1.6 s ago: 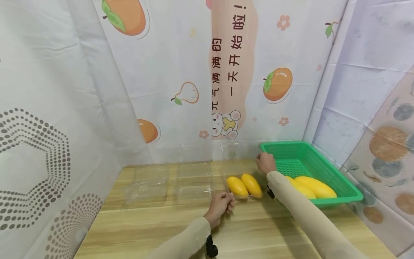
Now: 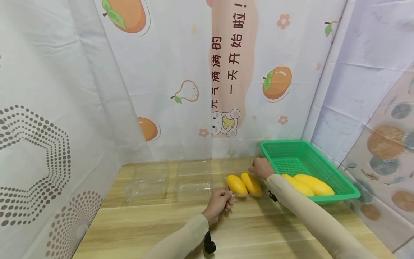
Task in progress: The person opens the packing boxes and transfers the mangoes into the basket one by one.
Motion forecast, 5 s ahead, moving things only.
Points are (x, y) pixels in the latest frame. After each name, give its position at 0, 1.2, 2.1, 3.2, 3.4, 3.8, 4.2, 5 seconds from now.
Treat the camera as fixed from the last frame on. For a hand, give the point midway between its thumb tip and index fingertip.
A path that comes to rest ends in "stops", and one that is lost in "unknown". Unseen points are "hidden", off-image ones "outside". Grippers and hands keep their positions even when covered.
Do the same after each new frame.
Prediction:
yellow mango: (251, 184) (250, 183) (250, 178) (249, 171) (251, 170) (253, 168) (255, 165) (263, 162)
right hand: (252, 172) (250, 189) (251, 185) (250, 178) (251, 176) (254, 174) (256, 170) (264, 167)

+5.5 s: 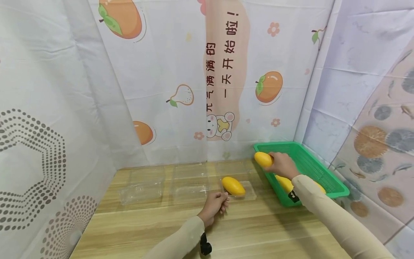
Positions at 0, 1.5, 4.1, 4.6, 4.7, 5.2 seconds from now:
yellow mango: (265, 160) (290, 160) hidden (300, 170) stops
right hand: (267, 164) (291, 167) unknown

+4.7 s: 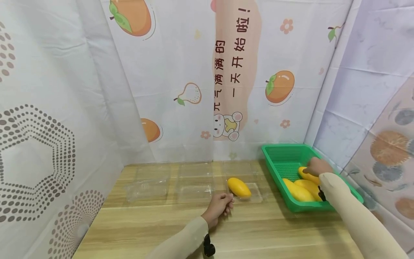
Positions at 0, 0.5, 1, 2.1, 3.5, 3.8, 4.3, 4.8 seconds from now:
yellow mango: (239, 188) (239, 188) (239, 188) (239, 188) (238, 186) (238, 186) (240, 183) (242, 179)
right hand: (308, 174) (287, 164) (265, 166) (240, 184) (238, 192) (240, 193) (241, 190) (243, 185)

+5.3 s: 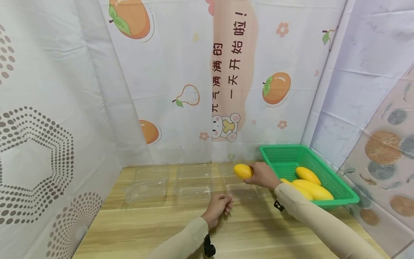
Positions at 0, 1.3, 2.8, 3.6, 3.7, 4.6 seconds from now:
yellow mango: (245, 172) (261, 161) (286, 160) (291, 167) stops
right hand: (246, 178) (262, 168) (287, 167) (292, 171) (292, 171) (293, 174)

